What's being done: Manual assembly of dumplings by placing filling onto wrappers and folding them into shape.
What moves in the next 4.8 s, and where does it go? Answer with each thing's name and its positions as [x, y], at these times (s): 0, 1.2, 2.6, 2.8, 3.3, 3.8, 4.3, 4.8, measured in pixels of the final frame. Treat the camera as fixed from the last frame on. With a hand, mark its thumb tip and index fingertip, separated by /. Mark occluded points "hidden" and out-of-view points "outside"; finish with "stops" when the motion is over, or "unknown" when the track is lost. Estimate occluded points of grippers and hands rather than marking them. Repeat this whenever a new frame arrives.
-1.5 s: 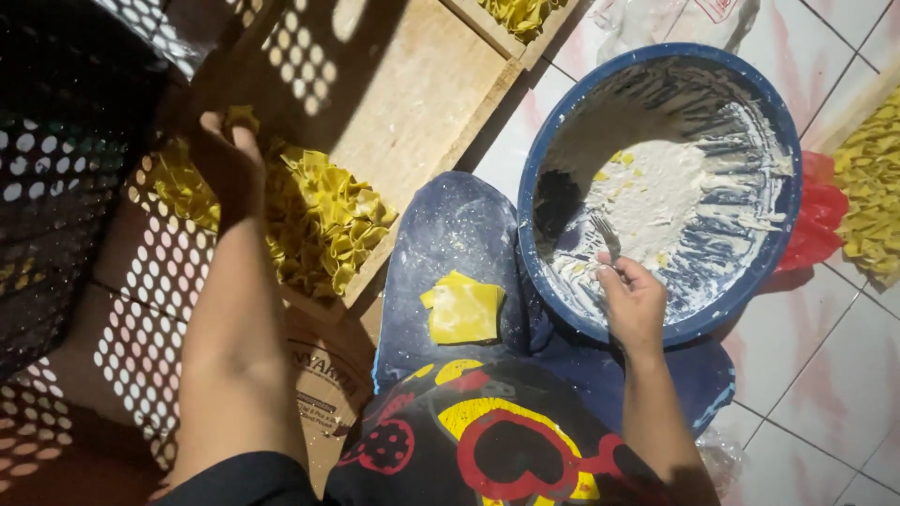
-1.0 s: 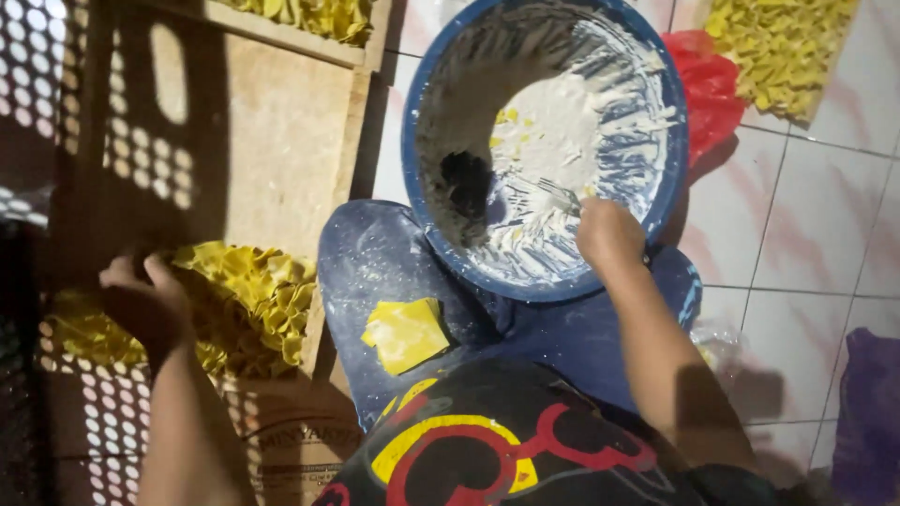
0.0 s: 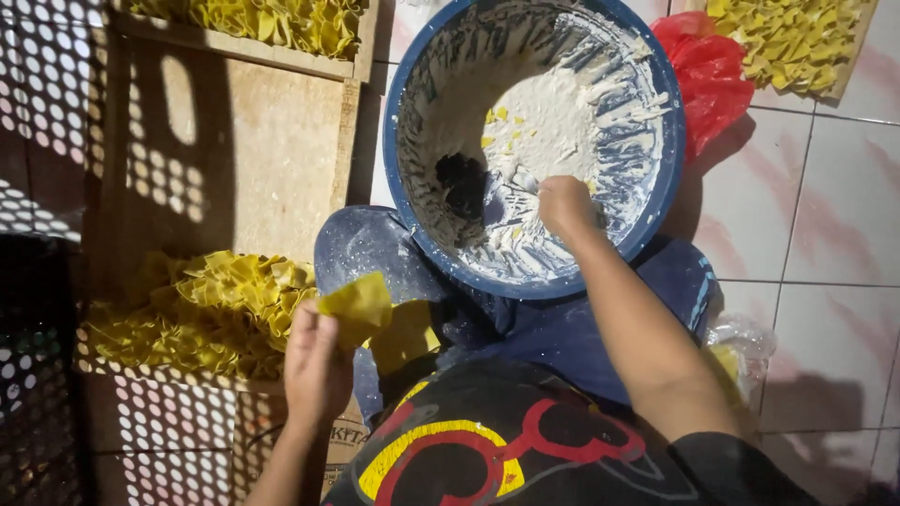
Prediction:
metal fork: [533, 190] [520, 177] [450, 246] [437, 265] [452, 256] [473, 249] [469, 275] [495, 232]
yellow dumpling wrapper: [356, 308] [374, 236] [385, 218] [418, 229] [429, 241] [445, 269] [453, 262] [456, 258]
left hand: [333, 319]/[346, 310] [333, 231]/[353, 233] [327, 219]/[361, 211] [360, 221]/[387, 224] [384, 219]/[427, 218] [424, 238]/[458, 243] [451, 266]/[453, 249] [441, 266]/[442, 245]
right hand: [550, 196]/[537, 202] [550, 185]/[540, 184] [476, 250]/[466, 250] [466, 264]/[465, 276] [456, 268]/[457, 251] [454, 266]/[458, 241] [454, 270]/[451, 260] [482, 251]/[474, 239]

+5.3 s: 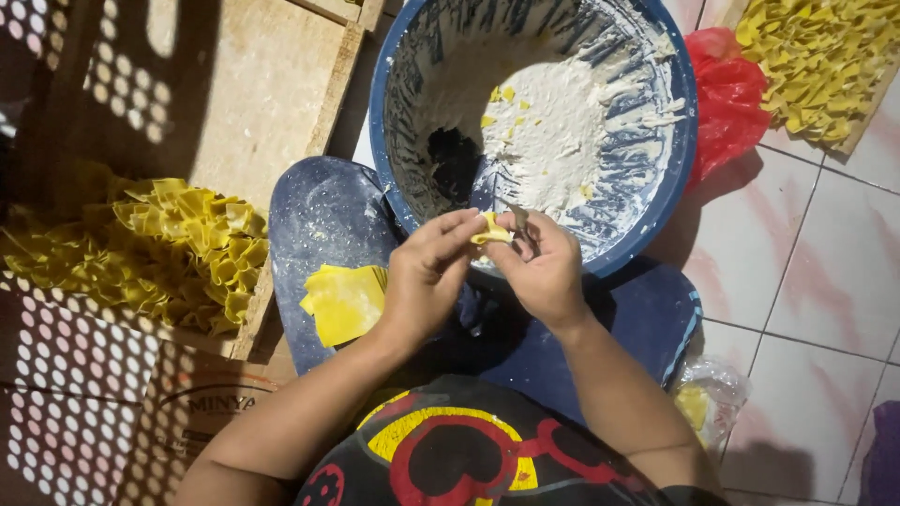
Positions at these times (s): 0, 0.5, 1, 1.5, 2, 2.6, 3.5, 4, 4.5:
metal fork: [519, 224] [462, 235] [453, 222] [457, 226] [520, 169] [522, 174] [489, 190] [479, 180] [422, 225]
yellow dumpling wrapper: [491, 231] [396, 242] [69, 200] hidden hidden hidden hidden hidden hidden
yellow dumpling wrapper: [346, 302] [346, 302] [346, 302] [346, 302] [346, 302] [359, 288] [339, 274] [287, 282] [319, 214]
left hand: [475, 253]/[488, 220] [394, 256]/[398, 225] [51, 191]/[48, 207] [51, 178]/[44, 182] [190, 215]/[200, 221] [380, 320]/[377, 317] [336, 278]/[342, 275] [284, 242]/[289, 277] [300, 213]/[310, 203]
right hand: [486, 246]/[497, 224] [471, 243]/[465, 237] [466, 235]/[464, 221] [471, 239]/[466, 225] [540, 201]/[538, 185] [541, 196]/[538, 189] [506, 213]/[500, 208] [494, 212]/[487, 204] [451, 250]/[438, 238]

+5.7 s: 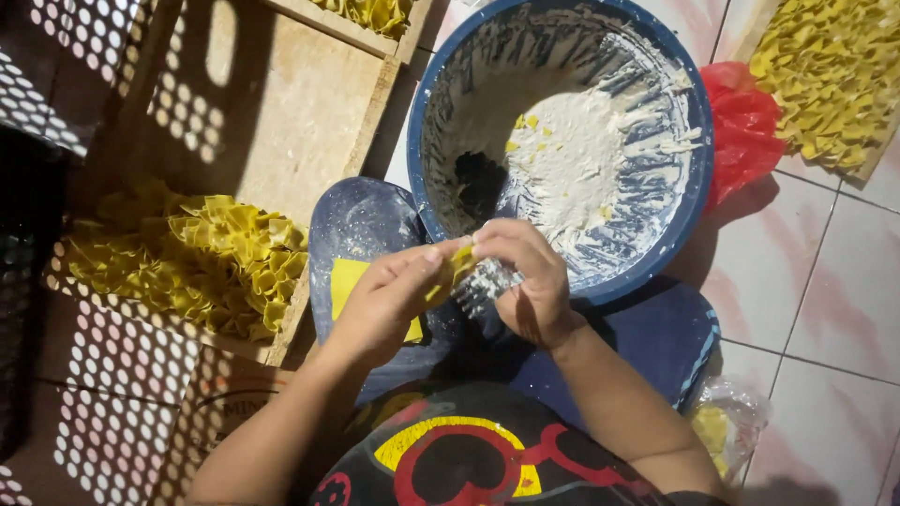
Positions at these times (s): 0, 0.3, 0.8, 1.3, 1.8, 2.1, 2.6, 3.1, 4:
metal fork: [485, 280] [522, 264] [479, 282] [518, 219] [482, 258] [461, 248] [459, 229] [467, 229] [500, 165]
yellow dumpling wrapper: [450, 271] [454, 264] [454, 261] [470, 266] [471, 268] [398, 260] [86, 190] hidden hidden
left hand: [428, 253]/[460, 247] [425, 252]/[451, 233] [464, 266]/[461, 243] [457, 262]/[451, 252] [457, 283]/[462, 251] [378, 269]/[379, 244] [72, 184]/[63, 192] [119, 186]/[101, 177] [367, 321]/[368, 315]
right hand: [472, 262]/[470, 250] [481, 260]/[481, 249] [473, 274]/[465, 256] [492, 252]/[483, 252] [466, 265]/[462, 259] [465, 256]/[453, 249] [466, 247]/[457, 235] [471, 245]/[463, 234] [518, 196]/[515, 189]

